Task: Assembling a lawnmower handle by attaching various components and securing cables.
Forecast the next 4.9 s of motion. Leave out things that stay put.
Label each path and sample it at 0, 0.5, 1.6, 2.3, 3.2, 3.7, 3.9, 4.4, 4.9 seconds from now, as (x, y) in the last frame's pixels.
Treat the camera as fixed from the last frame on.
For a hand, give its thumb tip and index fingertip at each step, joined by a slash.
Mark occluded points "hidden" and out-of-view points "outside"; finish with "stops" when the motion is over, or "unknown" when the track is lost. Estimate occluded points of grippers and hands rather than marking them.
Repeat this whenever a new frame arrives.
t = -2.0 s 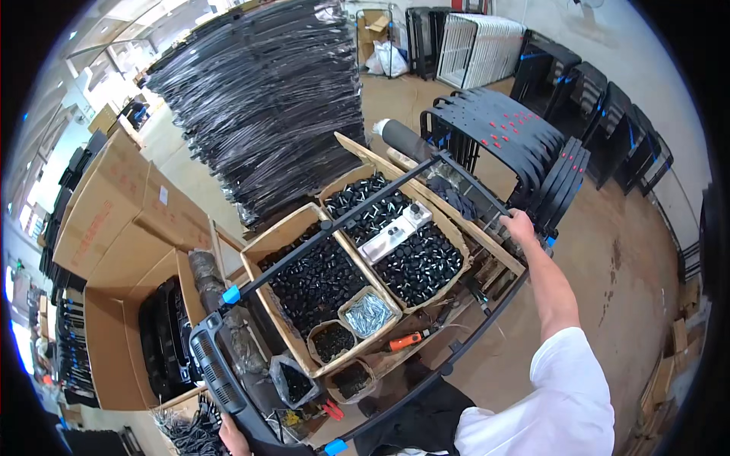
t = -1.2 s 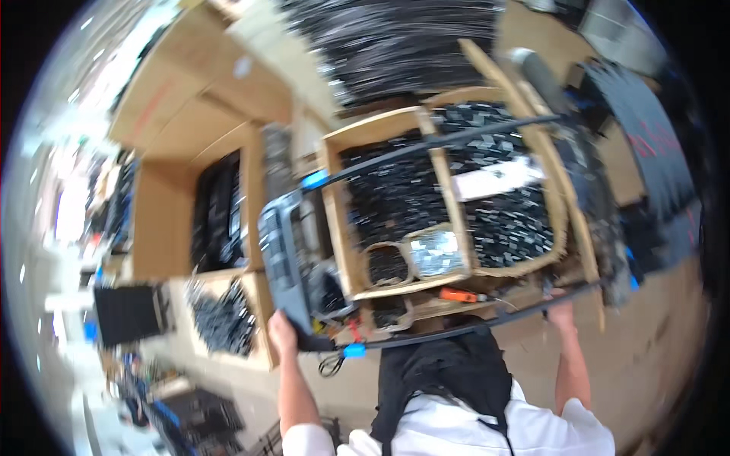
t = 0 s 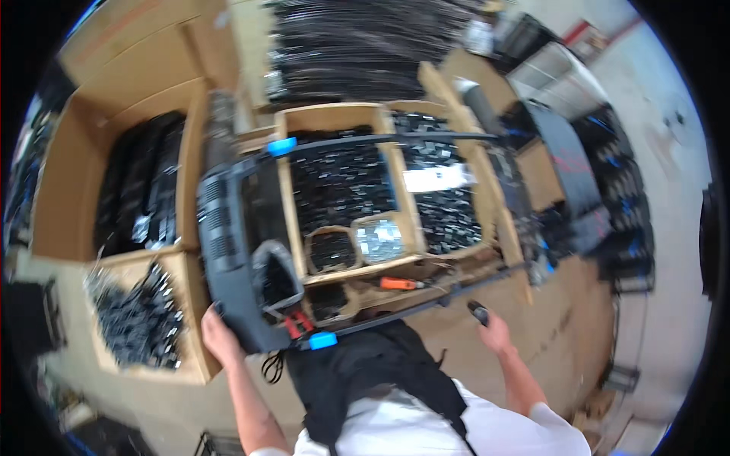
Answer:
orange pneumatic screwdriver: (399, 284) (399, 284) (407, 366) (263, 407) (282, 307) (249, 320) (230, 307) (209, 297) (200, 309)
black pneumatic tool: (479, 312) (478, 267) hidden hidden hidden hidden hidden hidden hidden
left hand: (208, 312)/(214, 305) (213, 315)/(211, 311) (339, 363)/(336, 355) (272, 334)/(306, 346) (303, 324)/(288, 339) (259, 334)/(263, 337) (244, 338)/(237, 332) (242, 303)/(229, 302) (241, 303)/(226, 294)
right hand: (482, 326)/(484, 308) (473, 276)/(484, 264) (427, 375)/(429, 363) (284, 383)/(243, 350) (291, 318)/(276, 289) (268, 326)/(248, 300) (240, 310)/(227, 275) (223, 298)/(217, 269) (220, 307)/(204, 284)

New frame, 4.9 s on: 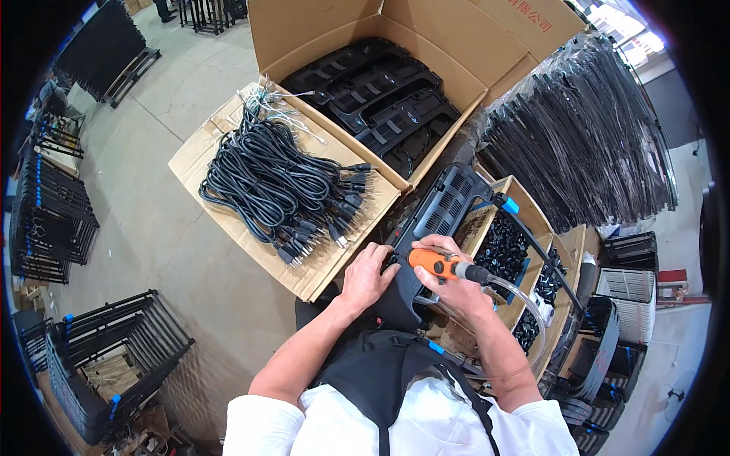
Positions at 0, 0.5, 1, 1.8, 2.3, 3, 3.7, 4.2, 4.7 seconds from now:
orange pneumatic screwdriver: (437, 263) (430, 256) (428, 250) (442, 279) (424, 278) (424, 271) (485, 297) (486, 308) (472, 298)
left hand: (397, 269)/(390, 251) (399, 266)/(395, 251) (399, 257)/(390, 255) (369, 266)/(376, 264) (385, 276)/(379, 263) (390, 273)/(381, 272) (389, 263)/(374, 254) (349, 267)/(358, 276) (356, 290)/(362, 300)
right hand: (419, 268)/(427, 240) (413, 267)/(415, 238) (411, 260)/(417, 232) (423, 285)/(433, 255) (406, 285)/(410, 255) (404, 281)/(412, 250) (472, 298)/(480, 274) (472, 309)/(483, 283) (454, 301)/(466, 272)

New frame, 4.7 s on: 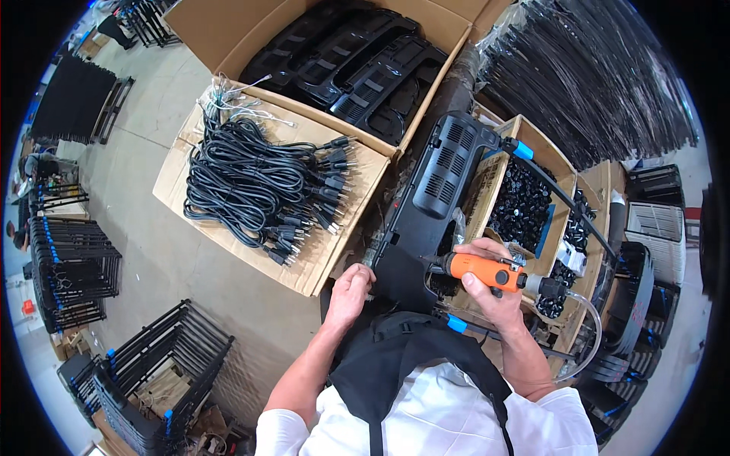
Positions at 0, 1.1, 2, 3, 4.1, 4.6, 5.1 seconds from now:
orange pneumatic screwdriver: (486, 272) (438, 252) (475, 249) (528, 370) (551, 361) (575, 269) (484, 123)
left hand: (364, 272)/(372, 282) (385, 269)/(368, 275) (375, 271)/(368, 272) (491, 264)/(489, 251) (506, 235)/(507, 234) (478, 199)/(480, 191) (434, 148)/(419, 143)
right hand: (465, 279)/(476, 243) (417, 259)/(421, 225) (453, 257)/(464, 221) (520, 364)/(534, 350) (544, 355)/(558, 342) (561, 265)/(574, 240) (464, 126)/(472, 106)

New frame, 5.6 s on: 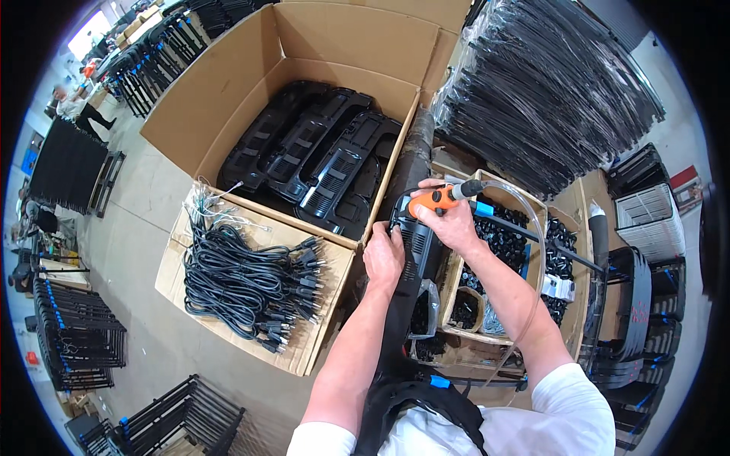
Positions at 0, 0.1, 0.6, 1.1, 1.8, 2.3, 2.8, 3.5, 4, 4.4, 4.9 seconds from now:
orange pneumatic screwdriver: (433, 201) (435, 201) (416, 191) (424, 189) (433, 207) (418, 211) (414, 202) (523, 276) (541, 338) (538, 365) (541, 415)
handful of small black screws: hidden hidden hidden hidden hidden hidden hidden hidden (360, 228) (437, 312) (464, 304)
left hand: (397, 227)/(386, 227) (397, 228)/(387, 227) (396, 228)/(386, 226) (402, 217)/(393, 214) (372, 244)/(377, 241) (390, 243)/(383, 232) (396, 232)/(385, 233) (393, 222)/(375, 221) (357, 216)/(369, 228) (441, 296)/(445, 308) (470, 294)/(469, 301)
right hand: (416, 209)/(421, 188) (417, 209)/(421, 189) (403, 206)/(405, 184) (407, 204)/(411, 185) (415, 220)/(418, 193) (404, 225)/(404, 203) (398, 219)/(401, 196) (514, 281)/(517, 255) (534, 339)/(540, 319) (530, 368)/(540, 347) (535, 411)/(546, 397)

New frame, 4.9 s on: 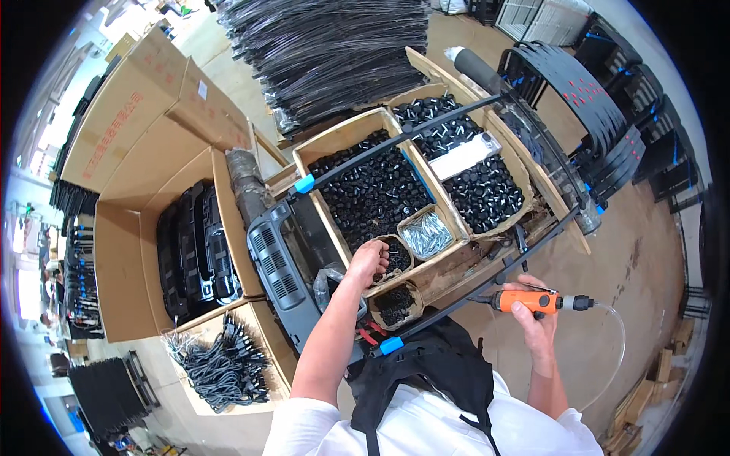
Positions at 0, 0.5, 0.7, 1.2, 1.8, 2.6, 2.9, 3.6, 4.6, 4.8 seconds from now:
orange pneumatic screwdriver: (528, 302) (528, 285) (506, 268) (404, 287) (387, 347) (380, 352) (380, 346) (360, 360) (343, 366) (344, 369)
left hand: (379, 242)/(386, 247) (382, 255)/(378, 249) (340, 279)/(334, 273) (407, 346)/(406, 337) (389, 365)/(390, 360) (371, 351)/(364, 344) (373, 349)/(368, 345) (341, 373)/(343, 370) (346, 363)/(340, 358) (349, 362)/(344, 359)
right hand: (514, 306)/(521, 278) (513, 290)/(518, 262) (493, 278)/(492, 247) (397, 305)/(378, 276) (381, 361)/(365, 337) (377, 365)/(360, 345) (375, 362)/(360, 341) (357, 375)/(336, 353) (343, 376)/(321, 365) (347, 379)/(322, 365)

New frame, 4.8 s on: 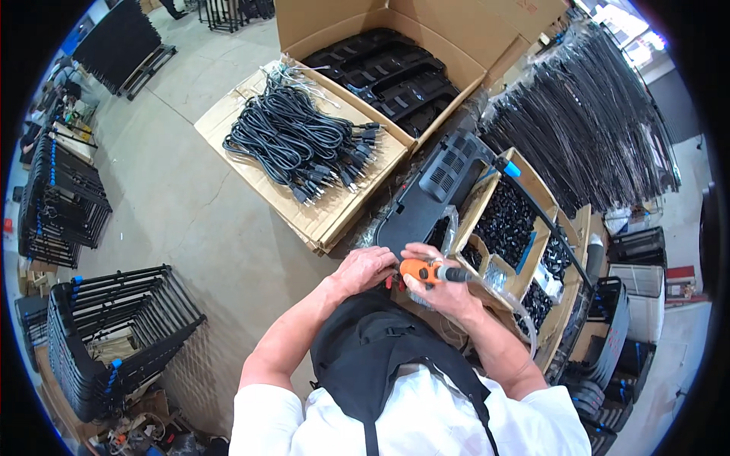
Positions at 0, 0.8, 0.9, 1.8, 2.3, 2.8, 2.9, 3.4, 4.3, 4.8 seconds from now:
orange pneumatic screwdriver: (421, 271) (427, 213) (424, 216) (425, 212) (471, 171) (452, 165) (448, 159) (461, 158) (492, 146) (488, 138)
left hand: (391, 272)/(393, 265) (371, 224)/(370, 221) (380, 231)/(374, 222) (389, 229)/(378, 228) (386, 193)/(394, 201) (418, 182)/(411, 178) (418, 182)/(411, 179) (417, 185)/(405, 185) (417, 179)/(408, 180) (416, 180)/(411, 182)
right hand: (408, 279)/(412, 248) (410, 223)/(415, 195) (406, 224)/(410, 197) (409, 222)/(412, 193) (455, 172)/(463, 154) (436, 170)/(441, 152) (433, 169)/(438, 151) (444, 163)/(451, 144) (477, 146)/(484, 131) (472, 138)/(481, 124)

